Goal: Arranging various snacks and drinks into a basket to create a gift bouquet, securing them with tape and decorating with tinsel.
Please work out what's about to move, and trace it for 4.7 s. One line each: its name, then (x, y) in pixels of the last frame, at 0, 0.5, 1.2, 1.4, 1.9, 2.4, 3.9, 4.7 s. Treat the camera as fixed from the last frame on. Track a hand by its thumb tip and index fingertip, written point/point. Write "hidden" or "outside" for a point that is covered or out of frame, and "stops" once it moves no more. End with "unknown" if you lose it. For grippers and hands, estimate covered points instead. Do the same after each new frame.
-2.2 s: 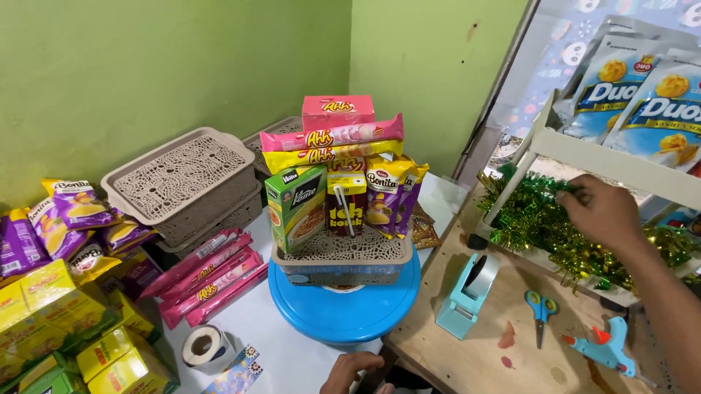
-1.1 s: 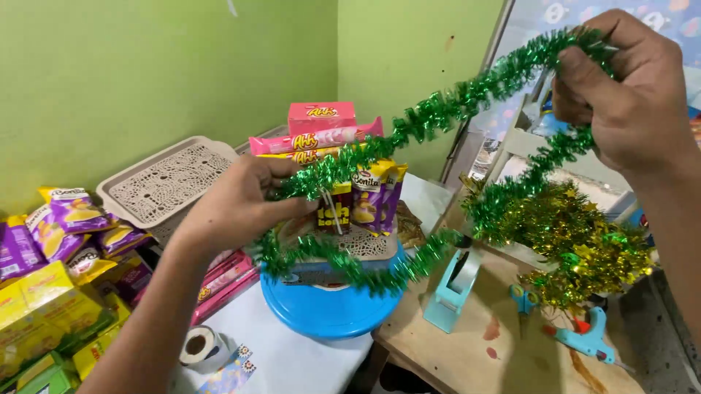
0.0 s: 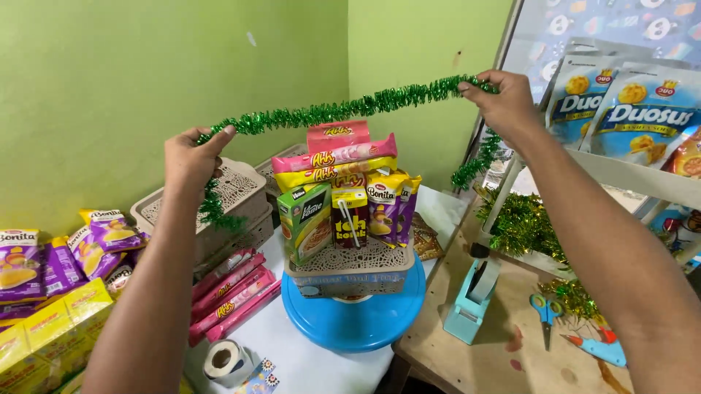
green tinsel garland: (345, 109) (343, 125) stops
left hand: (230, 129)/(216, 140) (266, 201)/(259, 201) (285, 267)/(276, 259) (286, 280)/(289, 258) (291, 289)/(291, 279) (309, 267)/(305, 267) (345, 244)/(342, 244) (335, 259)/(355, 240)
right hand: (464, 86)/(468, 83) (445, 176)/(445, 177) (423, 243)/(433, 218) (428, 237)/(438, 220) (426, 260)/(413, 247) (407, 249)/(406, 240) (355, 262)/(356, 255) (360, 257)/(363, 237)

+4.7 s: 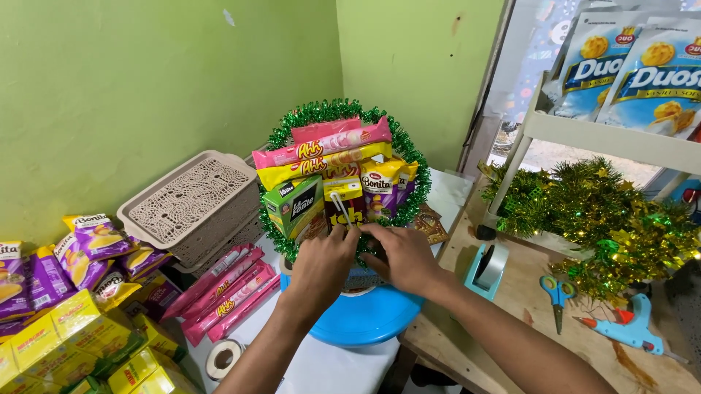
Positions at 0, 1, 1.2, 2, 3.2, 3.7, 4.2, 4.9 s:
left hand: (332, 256)/(352, 235) (354, 277)/(346, 274) (346, 282)/(352, 261) (351, 267)/(349, 262) (338, 268)/(335, 265) (330, 274)/(331, 268) (319, 269)/(329, 256) (310, 271)/(308, 268)
right hand: (358, 254)/(360, 232) (358, 259)/(344, 246) (361, 257)/(340, 231) (348, 251)/(353, 235) (356, 258)/(359, 252) (385, 262)/(383, 246) (392, 252)/(384, 233) (403, 252)/(399, 239)

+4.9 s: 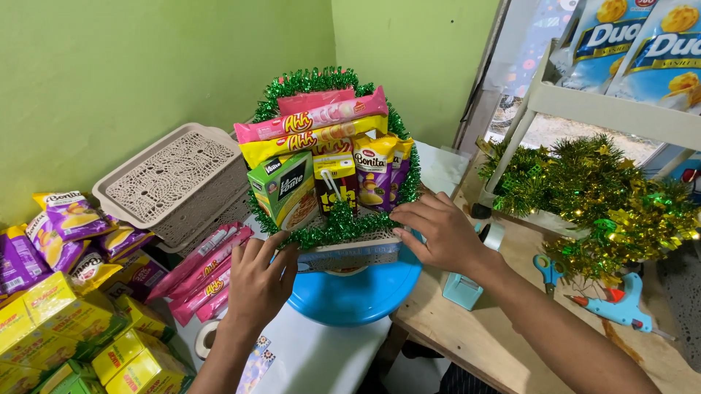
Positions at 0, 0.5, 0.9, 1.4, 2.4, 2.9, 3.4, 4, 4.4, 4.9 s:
small brown greeting card: (422, 198) (422, 198) (422, 198) (422, 198) (422, 198) (422, 198) (422, 198) (425, 204) (452, 146) (366, 184)
left hand: (298, 251)/(295, 248) (289, 257)/(289, 249) (285, 261)/(283, 252) (286, 256)/(278, 248) (356, 312)/(351, 297) (377, 339)/(374, 323) (370, 340)/(367, 332) (372, 339)/(366, 332) (373, 337)/(368, 331) (328, 297)/(320, 284)
right hand: (395, 231)/(391, 218) (394, 247)/(393, 230) (392, 249)/(390, 228) (401, 238)/(404, 232) (548, 314)/(552, 297) (563, 317)/(581, 288) (447, 222)/(439, 215) (411, 197)/(413, 185) (472, 146)/(472, 143) (385, 191)/(391, 182)

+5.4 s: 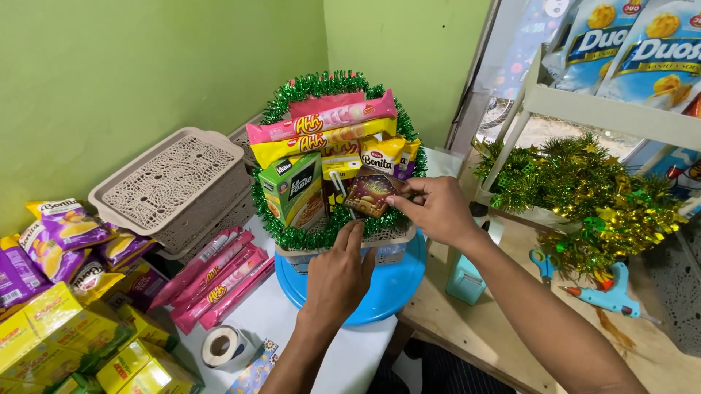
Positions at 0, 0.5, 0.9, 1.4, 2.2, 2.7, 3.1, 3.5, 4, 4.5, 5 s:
left hand: (372, 248)/(363, 227) (380, 254)/(376, 240) (378, 249)/(370, 231) (381, 254)/(375, 236) (379, 240)/(371, 218) (380, 241)/(371, 222) (378, 250)/(369, 234) (382, 274)/(372, 255) (386, 243)/(377, 223) (387, 273)/(380, 259) (378, 317)/(374, 314)
right hand: (394, 195)/(396, 201) (390, 199)/(391, 207) (391, 210)/(397, 219) (393, 211)/(400, 220) (413, 205)/(409, 208) (415, 209)/(412, 203) (418, 200)/(412, 199) (410, 202)/(412, 201) (405, 201)/(407, 208) (411, 205)/(429, 215) (449, 299)/(463, 318)

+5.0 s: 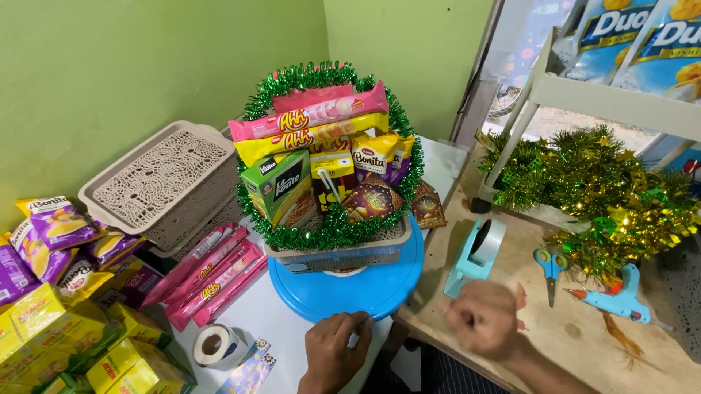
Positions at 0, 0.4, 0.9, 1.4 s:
left hand: (372, 321)/(367, 318) (328, 311)/(316, 306) (305, 299)/(288, 286) (312, 305)/(306, 298)
right hand: (444, 306)/(459, 326) (402, 352)/(402, 334) (406, 340)/(404, 317) (403, 335)/(397, 303)

